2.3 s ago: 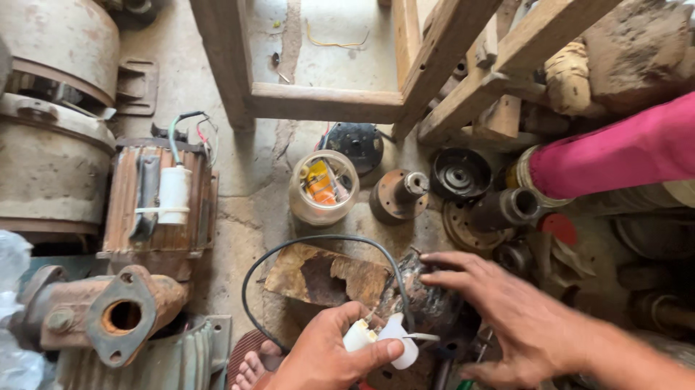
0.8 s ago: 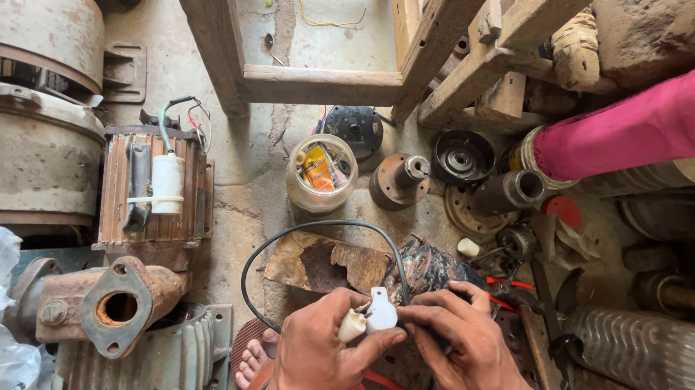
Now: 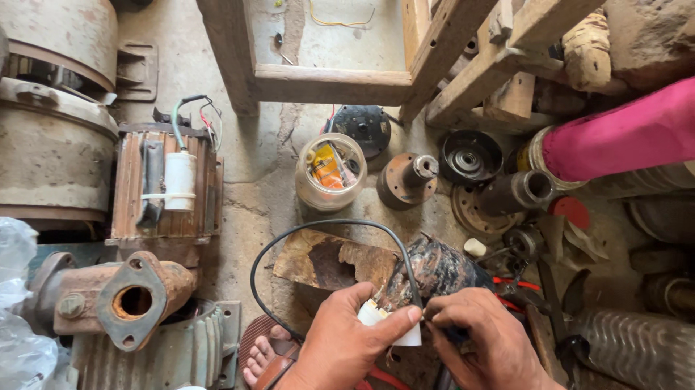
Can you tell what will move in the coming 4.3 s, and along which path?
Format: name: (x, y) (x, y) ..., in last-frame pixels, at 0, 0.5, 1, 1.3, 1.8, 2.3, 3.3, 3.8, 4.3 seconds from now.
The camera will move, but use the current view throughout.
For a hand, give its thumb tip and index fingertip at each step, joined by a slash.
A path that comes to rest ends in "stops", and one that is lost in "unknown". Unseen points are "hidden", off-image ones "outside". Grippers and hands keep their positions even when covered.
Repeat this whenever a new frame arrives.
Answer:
white cylindrical capacitor: (372, 315) (370, 319) (381, 322) (383, 321) (406, 374) (428, 298) (404, 277) (367, 301) (319, 294)
white plastic cap with tab: (407, 331) (409, 334) (416, 329) (413, 329) (433, 324) (446, 266) (430, 251) (423, 245) (423, 245)
rusty black motor with cord: (437, 277) (437, 277) (437, 277) (437, 277) (458, 262) (428, 215) (421, 217) stops
left hand: (412, 314)/(410, 306) (408, 321)/(396, 317) (427, 329)/(407, 316) (431, 323)/(407, 315) outside/(439, 381) (463, 315)/(451, 297) (435, 279)/(435, 275) (392, 309)/(398, 272) (343, 286)/(339, 264)
right hand: (432, 328)/(442, 310) (388, 368)/(400, 347) (401, 371)/(417, 373) (403, 388)/(414, 386) (430, 379)/(438, 380) (478, 337)/(478, 346) (492, 310)/(491, 293) (456, 312)/(449, 297) (408, 356)/(413, 337)

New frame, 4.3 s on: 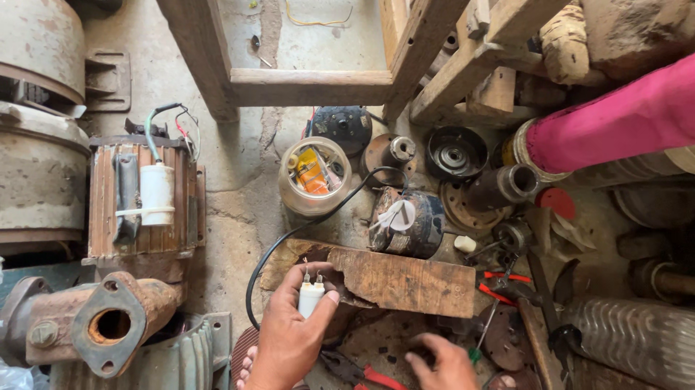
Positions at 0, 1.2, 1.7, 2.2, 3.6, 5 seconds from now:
white cylindrical capacitor: (311, 302) (380, 319) (392, 329) (373, 317) (387, 322) (385, 313)
white plastic cap with tab: (400, 216) (409, 254) (405, 253) (392, 246) (401, 250) (404, 247)
small black wire sleeve: hidden hidden hidden hidden (453, 320) (428, 309)
left hand: (335, 293)/(330, 271) (404, 305)/(408, 288) (421, 311)/(427, 300) (395, 293)/(395, 287) (417, 308)/(419, 299) (410, 292)/(410, 267)
right hand: (408, 356)/(413, 337) (449, 315)/(442, 303) (439, 323)/(451, 296) (410, 350)/(417, 337) (448, 330)/(455, 312) (438, 328)/(449, 298)

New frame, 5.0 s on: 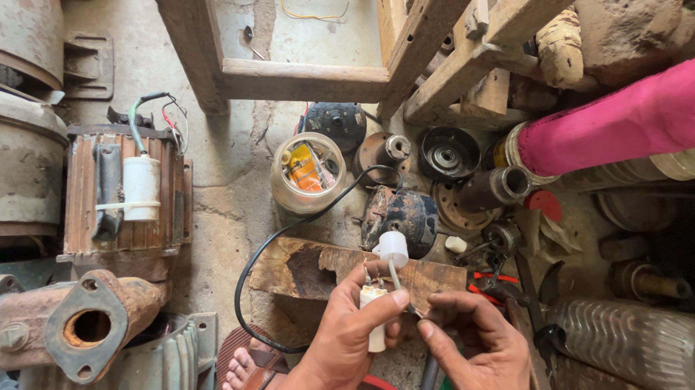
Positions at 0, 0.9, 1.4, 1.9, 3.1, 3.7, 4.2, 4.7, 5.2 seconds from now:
white cylindrical capacitor: (374, 316) (374, 299) (367, 304) (351, 309) (387, 346) (391, 351) (392, 355) (395, 342) (395, 342)
white plastic cap with tab: (393, 248) (399, 240) (403, 247) (407, 236) (407, 246) (408, 250) stops
small black wire sleeve: (416, 312) (415, 294) (403, 289) (403, 270) (406, 297) (410, 306) (411, 312) (420, 310) (420, 311)
left hand: (401, 294)/(399, 269) (416, 289)/(400, 253) (392, 269)/(401, 269) (348, 282)/(354, 246) (394, 330)/(409, 305) (401, 331)/(418, 327) (408, 336)/(419, 334) (410, 349)/(411, 328) (410, 346)/(411, 324)
right hand: (426, 330)/(437, 300) (427, 308)/(431, 297) (418, 300)/(423, 292) (423, 297)/(416, 298) (435, 332)/(431, 316) (441, 351)/(438, 313) (442, 353)/(425, 326) (435, 330)/(439, 329) (436, 349)/(444, 321)

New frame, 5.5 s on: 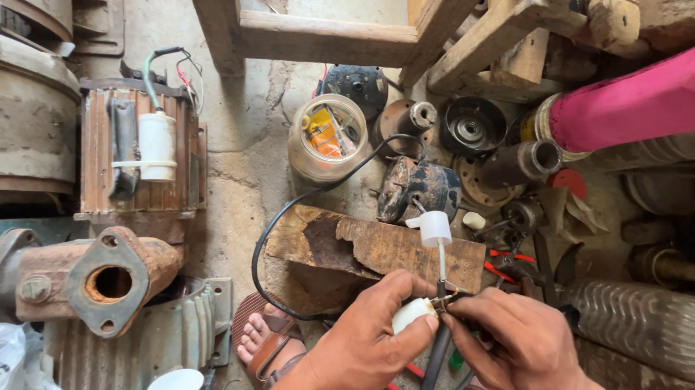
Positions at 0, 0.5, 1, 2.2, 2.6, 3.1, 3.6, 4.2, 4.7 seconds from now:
white cylindrical capacitor: (414, 317) (414, 315) (413, 321) (331, 326) (323, 317) (328, 321) (326, 321) (326, 317) (330, 312)
white plastic cap with tab: (434, 229) (433, 224) (430, 229) (392, 231) (372, 230) (366, 230) (369, 228) (368, 237) (374, 232)
small black wire sleeve: (441, 288) (442, 284) (443, 291) (370, 288) (375, 276) hidden hidden hidden hidden
left hand: (428, 321)/(431, 301) (431, 319)/(431, 296) (432, 324)/(432, 300) (351, 326)/(336, 264) (347, 314)/(301, 246) (359, 319)/(313, 252) (347, 321)/(314, 262) (343, 318)/(317, 265) (346, 312)/(326, 268)
right hand: (452, 322)/(458, 308) (451, 322)/(464, 296) (459, 313)/(447, 323) (408, 309)/(412, 257) (382, 302)/(371, 267) (372, 313)/(373, 293) (378, 301)/(375, 282) (378, 304)/(375, 282) (384, 306)/(377, 293)

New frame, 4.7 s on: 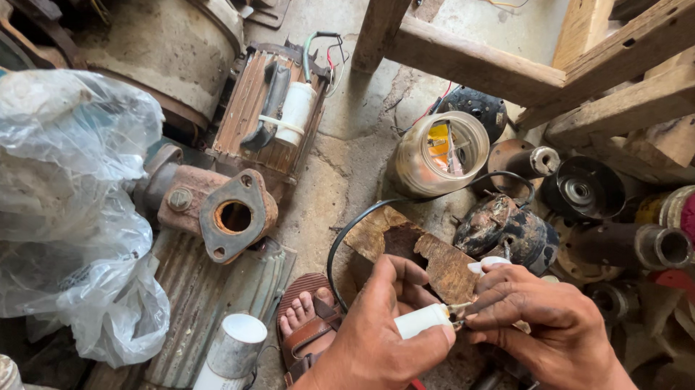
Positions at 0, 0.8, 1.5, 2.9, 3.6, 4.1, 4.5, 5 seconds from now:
white cylindrical capacitor: (422, 323) (433, 325) (440, 337) (445, 336) (468, 370) (454, 367) stops
white plastic cap with tab: (491, 265) (494, 271) (508, 273) stops
small black wire sleeve: hidden hidden hidden hidden (509, 342) (493, 336) stops
left hand: (444, 329)/(425, 280) (453, 333)/(434, 289) (458, 343)/(451, 299) (458, 331)/(448, 301) (494, 378)/(479, 333) (477, 374)/(466, 339) (479, 380)/(463, 340) (477, 381)/(459, 343)
right hand: (477, 339)/(476, 324) (475, 349)/(478, 319) (476, 359)/(486, 334) (490, 365)/(493, 325) (510, 367)/(530, 363) (502, 357)/(470, 350) (492, 370)/(476, 354) (486, 359)/(472, 347)

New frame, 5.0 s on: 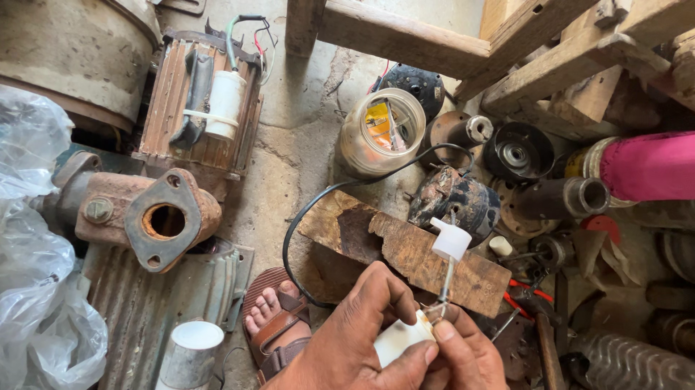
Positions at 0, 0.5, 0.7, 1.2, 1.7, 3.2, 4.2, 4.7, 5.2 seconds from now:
white cylindrical capacitor: (404, 339) (389, 322) (377, 308) (366, 300) (370, 298) (372, 286) (402, 316) (442, 358) (445, 313)
white plastic cap with tab: (452, 241) (451, 238) (440, 237) (425, 233) (421, 233) (427, 240) (464, 252) (470, 274) (475, 230)
small black wire sleeve: (444, 298) (435, 293) (431, 291) hidden hidden (421, 282) (443, 313) hidden hidden
left hand: (425, 348)/(404, 314) (412, 327)/(393, 293) (392, 300)/(381, 284) (379, 286)/(367, 274) (382, 286)/(372, 275) (388, 272)/(376, 268) (423, 328)/(429, 287) (473, 330)/(489, 339) (483, 284)/(492, 280)
right hand: (442, 322)/(430, 313) (447, 312)/(454, 282) (434, 302)/(442, 284) (430, 300)/(426, 286) (428, 304)/(427, 277) (428, 293)/(429, 270) (476, 316)/(489, 304) (471, 363)/(484, 364) (404, 348)/(406, 322)

